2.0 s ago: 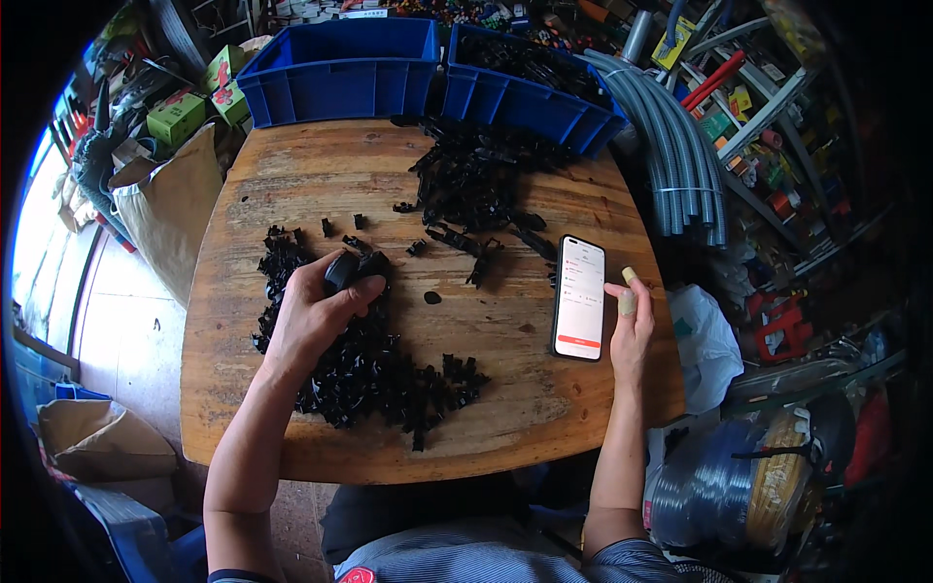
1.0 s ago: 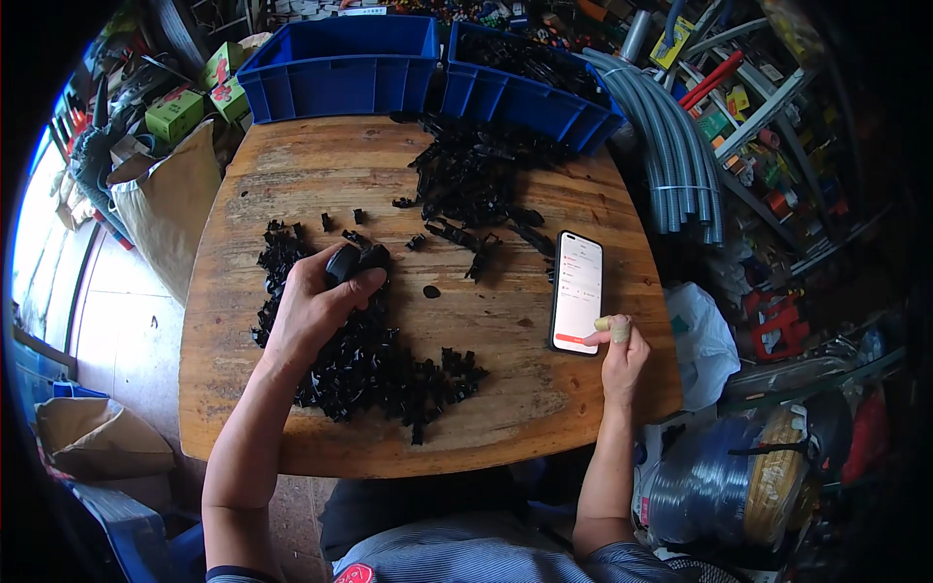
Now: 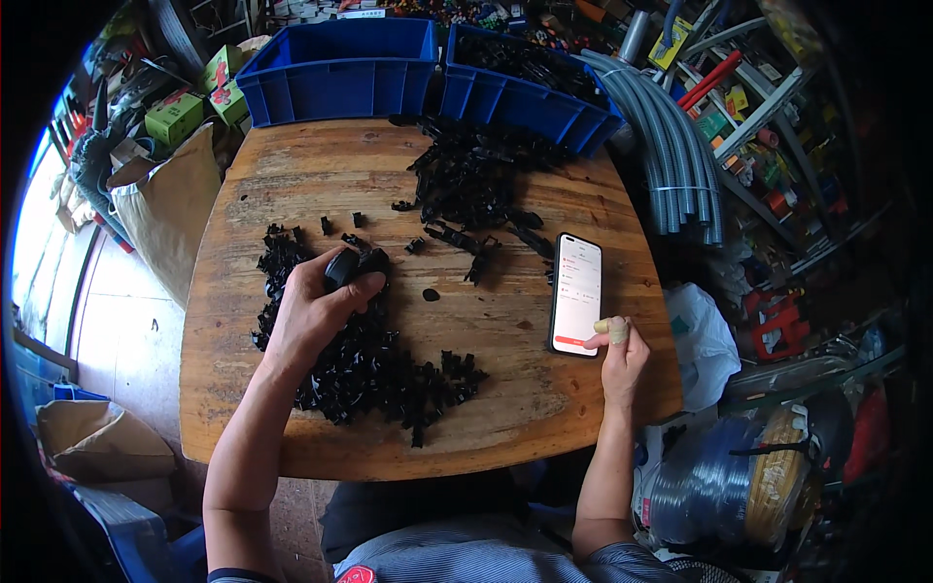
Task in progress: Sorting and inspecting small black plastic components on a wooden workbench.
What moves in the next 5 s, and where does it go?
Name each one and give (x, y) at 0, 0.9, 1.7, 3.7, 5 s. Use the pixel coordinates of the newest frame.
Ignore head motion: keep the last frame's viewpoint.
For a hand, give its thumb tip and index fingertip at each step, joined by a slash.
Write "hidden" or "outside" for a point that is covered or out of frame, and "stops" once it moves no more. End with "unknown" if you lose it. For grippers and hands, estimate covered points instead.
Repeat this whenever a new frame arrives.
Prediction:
right hand: (620, 320)/(597, 332) (622, 320)/(596, 336) (628, 322)/(600, 337) (618, 318)/(604, 327) (618, 313)/(604, 313)

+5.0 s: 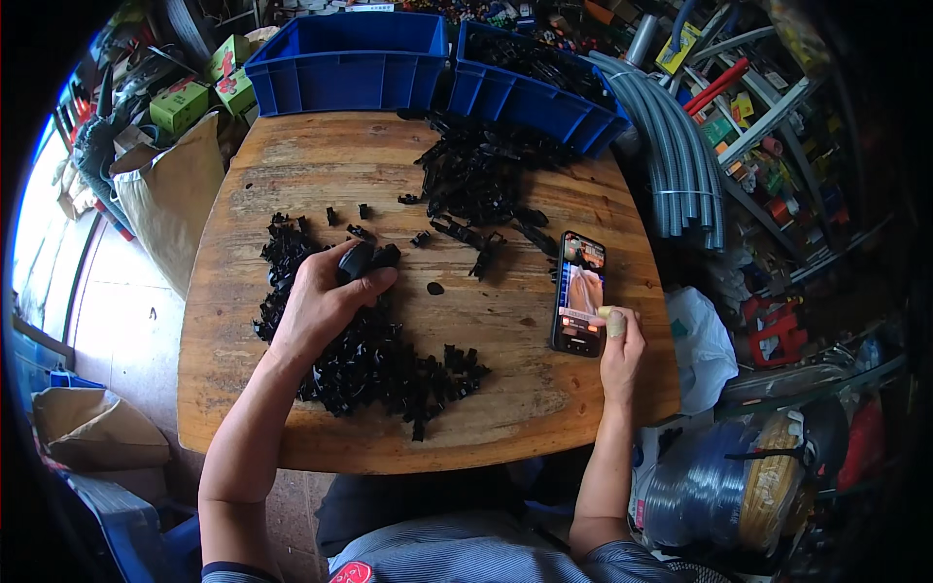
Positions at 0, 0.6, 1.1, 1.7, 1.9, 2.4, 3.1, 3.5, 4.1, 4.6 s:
bunch of black plastic pieces: (367, 258) (331, 222) (372, 247) (576, 80) hidden hidden hidden hidden hidden hidden
long black plastic clip piece: (458, 232) (458, 232) (458, 232) (458, 232) (458, 232) (458, 232) (404, 235) (426, 266) (417, 289) (414, 321)
left hand: (391, 274)/(378, 276) (351, 238)/(348, 230) (389, 262)/(393, 269) (587, 58)/(583, 65) (595, 56)/(587, 58) (431, 183)/(439, 184) (420, 264)/(427, 241) (417, 287)/(425, 262) (419, 306)/(400, 294) (403, 340)/(399, 318)
right hand: (618, 312)/(604, 312) (435, 239)/(422, 227) (451, 301)/(445, 291) (441, 336)/(432, 324) (436, 348)/(421, 328) (452, 326)/(440, 307) (482, 252)/(468, 252) (450, 258)/(442, 247) (442, 290)/(446, 265) (455, 327)/(434, 296)

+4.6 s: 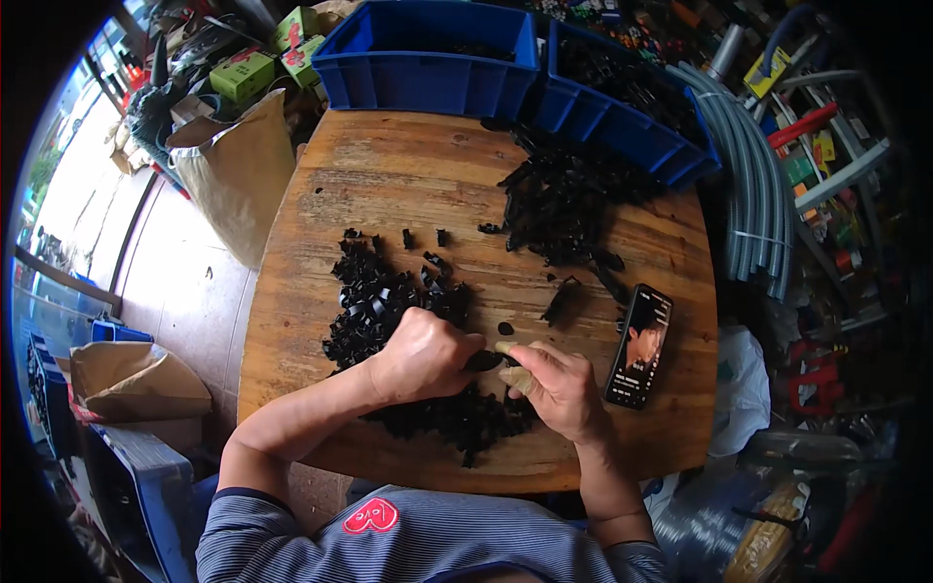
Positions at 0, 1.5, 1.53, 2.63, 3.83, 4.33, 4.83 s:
long black plastic clip piece: (484, 360) (389, 215) (398, 219) (320, 365) (471, 255) (474, 253) (462, 240)
pile of small black plastic clips: (394, 328) (408, 342) (406, 342) (494, 345) (508, 338) (501, 355) (501, 355)
left hand: (471, 372)/(469, 351) (385, 215)/(397, 202) (401, 224)/(416, 210) (334, 368)/(339, 336) (481, 272)/(478, 257) (484, 271)/(482, 255) (475, 257)/(483, 257)
right hand: (522, 372)/(508, 345) (395, 452)/(383, 425) (398, 449)/(387, 422) (399, 478)/(377, 464) (466, 418)/(459, 397) (481, 395)/(475, 379) (624, 149)/(637, 156)

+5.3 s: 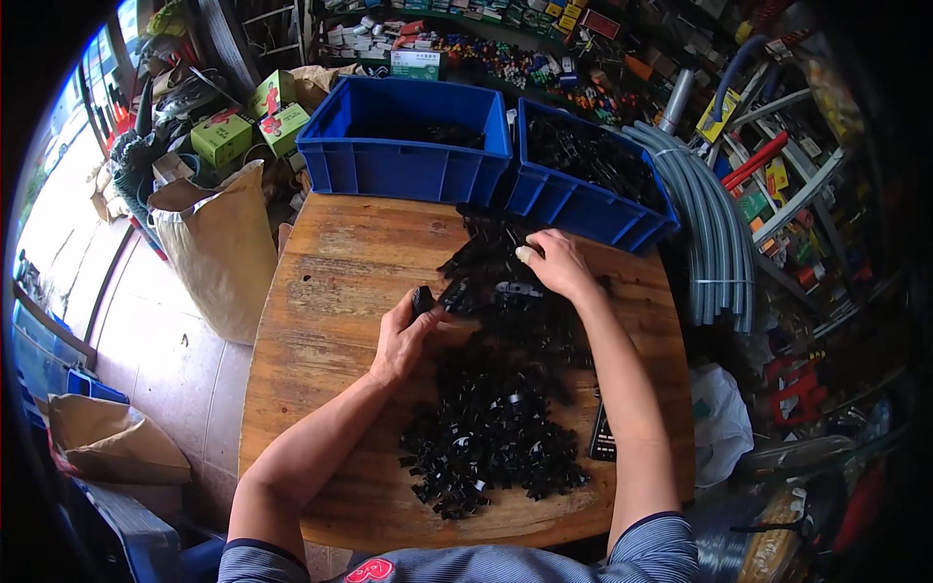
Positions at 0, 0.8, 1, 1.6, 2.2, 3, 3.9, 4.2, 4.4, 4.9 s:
long black plastic clip piece: (423, 300) (432, 300) (430, 306) (430, 304) (425, 296) (415, 289) (439, 346) (428, 346) (460, 364) (416, 332)
pile of long black plastic pieces: (510, 284) (509, 276) (497, 282) (504, 275) (488, 288) (470, 268) (474, 281) stops
left hand: (436, 308)/(440, 312) (445, 310)/(446, 311) (444, 314)/(446, 314) (444, 312)/(446, 312) (439, 303)/(440, 307) (427, 298)/(427, 303) (442, 344)/(448, 338) (431, 343)/(438, 335) (459, 361)/(470, 354) (428, 341)/(434, 332)
right hand: (526, 247)/(535, 228) (523, 210)/(518, 203) (505, 204)/(505, 194) (525, 207)/(519, 203) (502, 226)/(504, 217) (508, 261)/(527, 246) (576, 335)/(570, 329) (561, 367)/(555, 360) (559, 369)/(553, 364) (562, 399)/(559, 369)

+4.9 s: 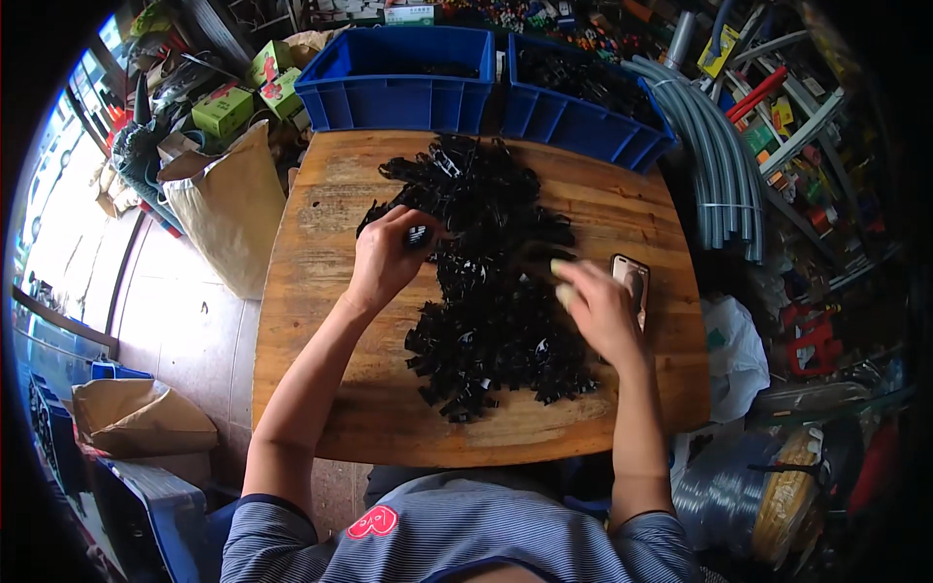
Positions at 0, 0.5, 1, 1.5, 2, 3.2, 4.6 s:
long black plastic clip piece: (417, 235) hidden hidden hidden hidden (472, 345) (454, 313)
left hand: (429, 243)/(434, 233) (516, 254)/(528, 237) (551, 256)/(571, 243) (500, 219)/(510, 205) (506, 246)/(502, 236) (489, 360)/(499, 326) (480, 329)/(474, 304)
right hand: (562, 296)/(557, 266) (525, 391)/(542, 342) (516, 391)/(528, 349) (511, 390)/(528, 345) (500, 378)/(508, 340) (581, 347)/(586, 331) (515, 317)/(519, 297)

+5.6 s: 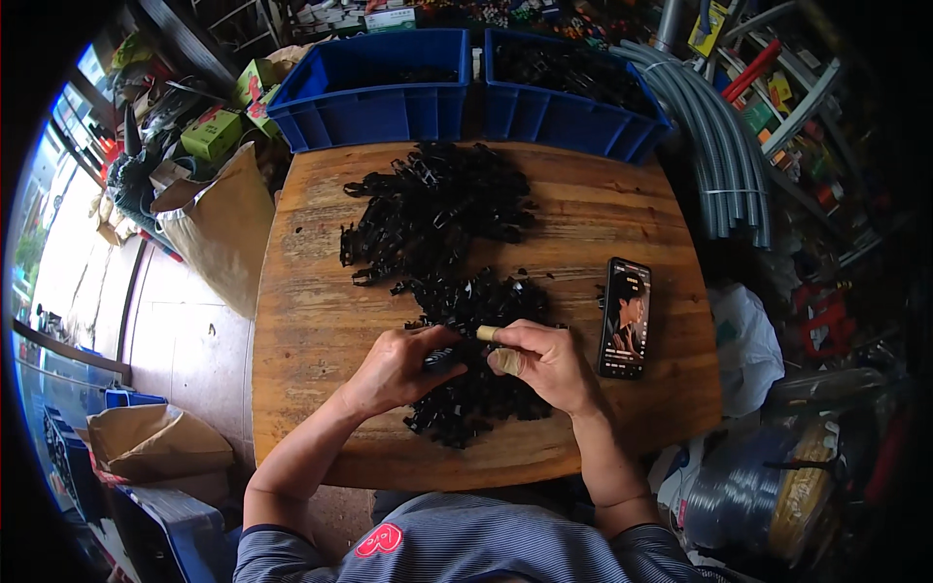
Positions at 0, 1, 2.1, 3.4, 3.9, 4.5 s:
long black plastic clip piece: (445, 356) (445, 359) (435, 347) hidden hidden (168, 362)
left hand: (461, 371)/(456, 339) (454, 375)/(447, 346) (447, 367)/(433, 352) unknown
right hand: (490, 359)/(484, 338) (477, 363)/(469, 346) (476, 357)/(471, 345) (779, 416)/(771, 381) (759, 414)/(766, 391) (682, 267)/(697, 213)

